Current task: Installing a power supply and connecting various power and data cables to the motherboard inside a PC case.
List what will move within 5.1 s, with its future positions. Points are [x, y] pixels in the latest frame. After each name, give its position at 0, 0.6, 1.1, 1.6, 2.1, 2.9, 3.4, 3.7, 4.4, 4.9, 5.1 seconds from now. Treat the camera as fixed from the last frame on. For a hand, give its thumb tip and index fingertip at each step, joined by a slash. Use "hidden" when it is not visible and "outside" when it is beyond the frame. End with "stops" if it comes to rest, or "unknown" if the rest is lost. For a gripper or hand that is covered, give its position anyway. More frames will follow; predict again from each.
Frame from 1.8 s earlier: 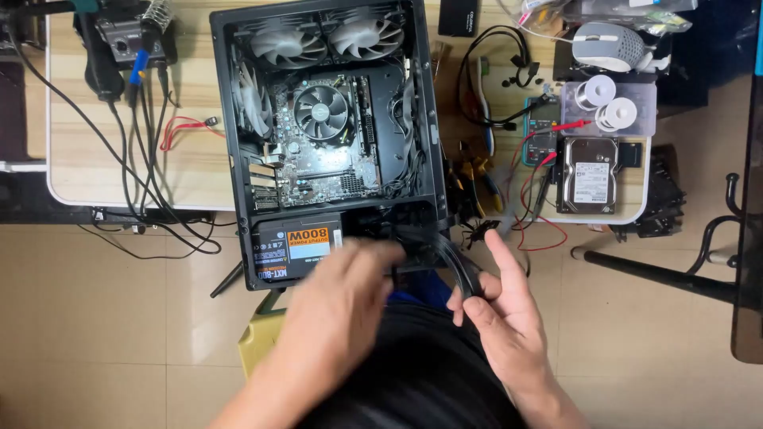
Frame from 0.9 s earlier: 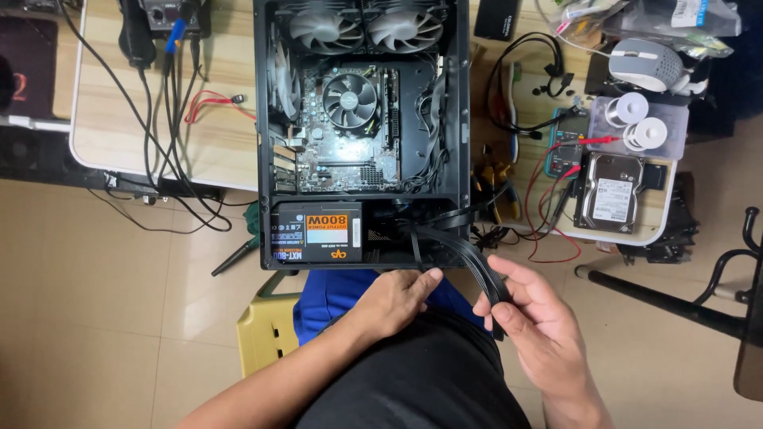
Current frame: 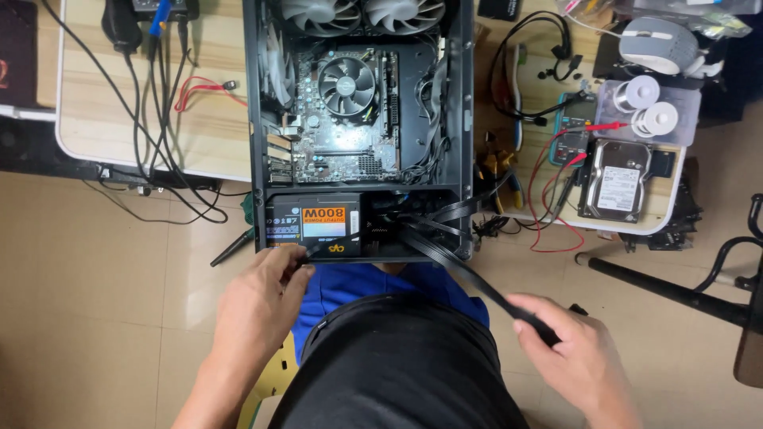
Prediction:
black 24-pin power cable: [507, 303] [467, 322] [478, 312] [521, 284] [519, 277] [482, 281] [475, 271] [476, 269] hidden hidden hidden
black flat peripheral power cable bundle: [455, 211] [449, 208] [437, 170] [362, 185] [294, 243] [267, 252] [277, 316] [290, 295] stops
thin black power cable: [328, 244] [382, 284] [382, 284] [382, 284] [382, 284] [382, 284] [382, 284] [382, 284] hidden hidden hidden
left hand: [307, 269]/[303, 255] [419, 213]/[427, 216] [407, 183]/[392, 183] [344, 192]/[349, 196] [308, 260]/[302, 253] [281, 270]/[296, 237] [255, 332]/[274, 317] [269, 321]/[275, 318] [388, 282]/[394, 237] [383, 272]/[394, 245] [385, 269]/[393, 242]
right hand: [523, 328]/[510, 302] [476, 354]/[473, 319] [490, 340]/[486, 308] [538, 309]/[540, 282] [533, 307]/[538, 277] [487, 310]/[507, 310] [492, 292]/[494, 278] [494, 291]/[495, 278] [399, 229]/[396, 228] [429, 219]/[423, 215] [408, 227]/[421, 228]

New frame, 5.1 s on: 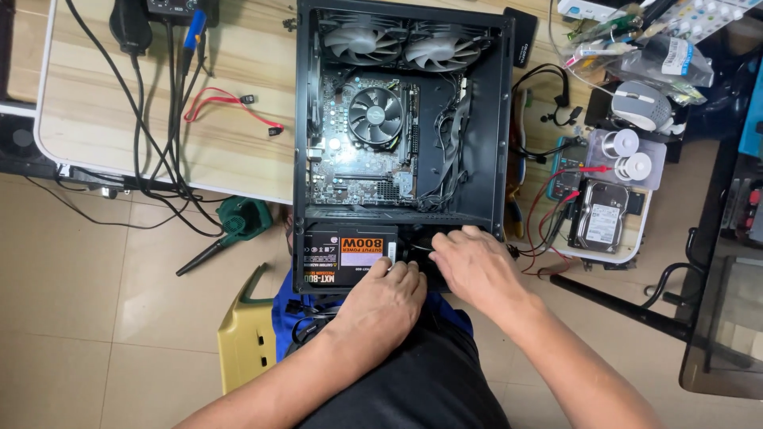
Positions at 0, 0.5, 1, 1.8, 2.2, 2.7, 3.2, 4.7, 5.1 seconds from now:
black 24-pin power cable: hidden hidden hidden [493, 289] [481, 291] [537, 272] [442, 252] [423, 274] [411, 273]
left hand: [416, 297]/[422, 271] [414, 296]/[421, 269] [415, 298]/[421, 271] [438, 285]/[455, 257] [440, 296]/[430, 283] [445, 293]/[430, 288] [418, 276]/[412, 272] [415, 225]/[425, 228] [412, 223]/[422, 227]
right hand: [434, 255]/[447, 257] [465, 260]/[464, 265] [453, 270]/[448, 259] [530, 281]/[504, 279] [494, 285]/[488, 280] [565, 272]/[569, 221] [479, 273]/[471, 249] [428, 254]/[416, 263] [420, 250]/[408, 259]

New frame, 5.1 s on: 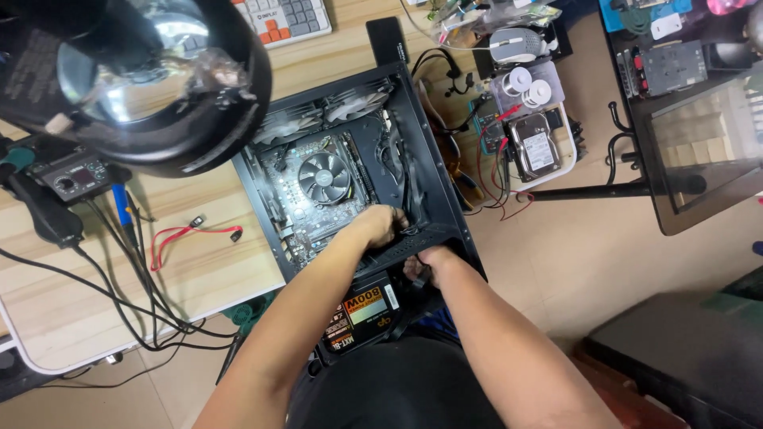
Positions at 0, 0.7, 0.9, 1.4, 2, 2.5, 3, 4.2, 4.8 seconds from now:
black 24-pin power cable: [417, 272] [416, 274] [418, 273] [417, 278] [416, 274] [412, 278] [412, 277] [389, 235] [390, 220]
left hand: [395, 234]/[405, 231] [396, 234]/[400, 234] [400, 229]/[401, 232] [394, 223]/[396, 218] [394, 238]/[399, 233] [387, 229]/[383, 216] [402, 228]/[397, 225] [398, 221]/[399, 218] [380, 203]/[381, 204]
right hand: [413, 246]/[408, 259] [408, 249]/[405, 263] [406, 249]/[403, 263] [408, 252]/[405, 264] [414, 259]/[409, 259] [408, 255]/[403, 260] [397, 249]/[398, 261] [398, 245]/[394, 250] [397, 281]/[411, 266]

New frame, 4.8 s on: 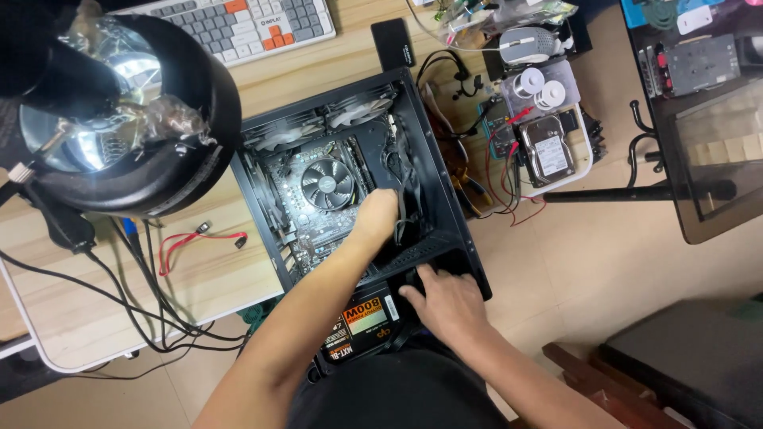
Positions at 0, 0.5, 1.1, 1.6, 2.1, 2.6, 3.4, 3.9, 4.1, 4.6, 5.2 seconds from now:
black 24-pin power cable: [399, 224] [392, 209] [367, 175] [376, 181] [389, 223] [378, 177] [395, 203] stops
left hand: [390, 206]/[391, 208] [381, 180]/[388, 177] [345, 165]/[349, 155] [367, 195]/[363, 181] [381, 223]/[382, 217] [370, 181]/[381, 185] [391, 247]/[391, 250] [393, 247]/[392, 250] [394, 247]/[392, 250] [396, 251]/[393, 254] [400, 250]/[397, 255]
right hand: [405, 288]/[420, 273] [405, 286]/[424, 275] [399, 207]/[392, 198] [375, 193]/[369, 185] [396, 235]/[384, 226] [383, 178]/[382, 176] [371, 173]/[377, 177] [368, 180]/[376, 183] [369, 180]/[376, 180] [369, 178]/[370, 174] [369, 172]/[373, 170]

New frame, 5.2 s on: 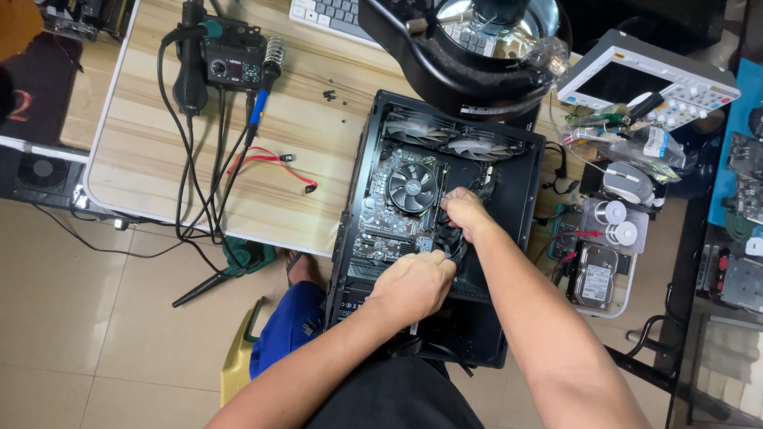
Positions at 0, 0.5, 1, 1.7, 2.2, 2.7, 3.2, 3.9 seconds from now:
left hand: [450, 277]/[444, 280] [451, 276]/[444, 279] [451, 277]/[444, 280] [450, 279]/[443, 283] [450, 282]/[443, 283] [452, 281]/[445, 284] [452, 280]/[445, 283] [433, 263]/[430, 258]
right hand: [442, 201]/[444, 202] [439, 218]/[443, 208] [443, 206]/[445, 204] [443, 200]/[443, 200] [437, 223]/[441, 209] [440, 219]/[442, 209] [445, 213]/[444, 209] [545, 236]/[545, 221]

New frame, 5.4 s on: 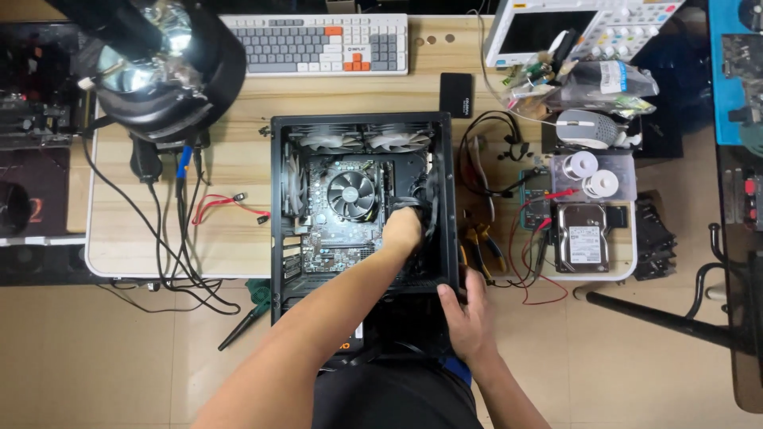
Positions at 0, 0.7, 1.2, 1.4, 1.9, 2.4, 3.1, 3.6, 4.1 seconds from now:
left hand: [410, 227]/[415, 228] [435, 240]/[419, 234] [401, 244]/[409, 244] [343, 246]/[357, 231] [291, 304]/[272, 276] [288, 303]/[274, 270] [290, 300]/[274, 268] [292, 302]/[274, 270] [295, 304]/[275, 275]
right hand: [445, 286]/[454, 267] [443, 285]/[452, 265] [444, 283]/[457, 272] [443, 284]/[457, 275] [441, 301]/[458, 282] [445, 302]/[460, 286] [445, 296]/[462, 278] stops

